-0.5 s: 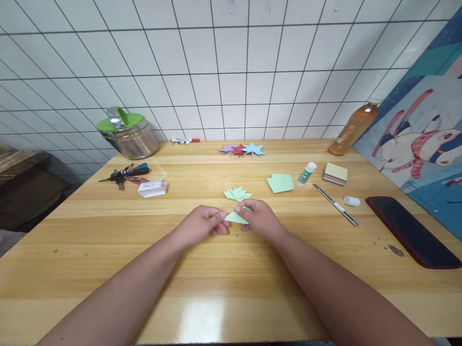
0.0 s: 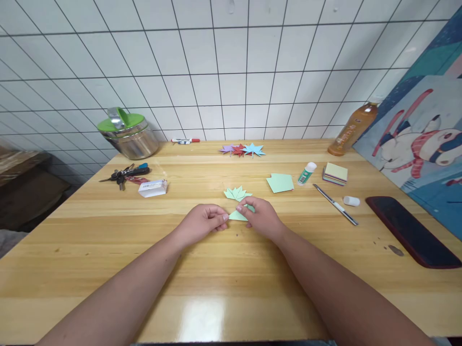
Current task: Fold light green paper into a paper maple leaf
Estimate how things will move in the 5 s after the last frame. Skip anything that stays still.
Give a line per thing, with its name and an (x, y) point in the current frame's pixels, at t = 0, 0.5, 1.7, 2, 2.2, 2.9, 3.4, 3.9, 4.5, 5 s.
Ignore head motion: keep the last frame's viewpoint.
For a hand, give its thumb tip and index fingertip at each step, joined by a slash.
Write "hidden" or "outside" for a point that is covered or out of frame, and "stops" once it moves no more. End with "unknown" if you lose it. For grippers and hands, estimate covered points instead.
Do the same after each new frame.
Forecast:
light green folded paper piece: (238, 215) (238, 218) (236, 207) (238, 209) (237, 207) (243, 204) (249, 197) (240, 208) (239, 216) (244, 212)
left hand: (231, 217)/(229, 221) (232, 217)/(231, 223) (226, 210)/(227, 217) (231, 214)/(230, 223) (231, 212)/(230, 221) (233, 213)/(234, 221) (224, 206)/(227, 213) (235, 218)/(235, 216) stops
right hand: (238, 207)/(238, 212) (236, 209)/(235, 213) (237, 209)/(237, 200) (237, 208)/(240, 208) (236, 207)/(238, 201) (240, 204)/(241, 205) (247, 197)/(247, 199) (237, 210)/(239, 212) (232, 217)/(234, 219) (238, 209)/(242, 211)

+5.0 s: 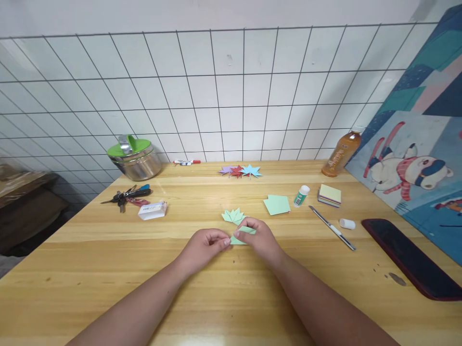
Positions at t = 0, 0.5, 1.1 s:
light green folded paper piece: (242, 235) (229, 244) (224, 232)
left hand: (231, 240)/(233, 244) (222, 231)/(223, 230) (225, 232)/(226, 238)
right hand: (236, 233)/(240, 235) (235, 237)/(235, 242) (239, 240)/(230, 227)

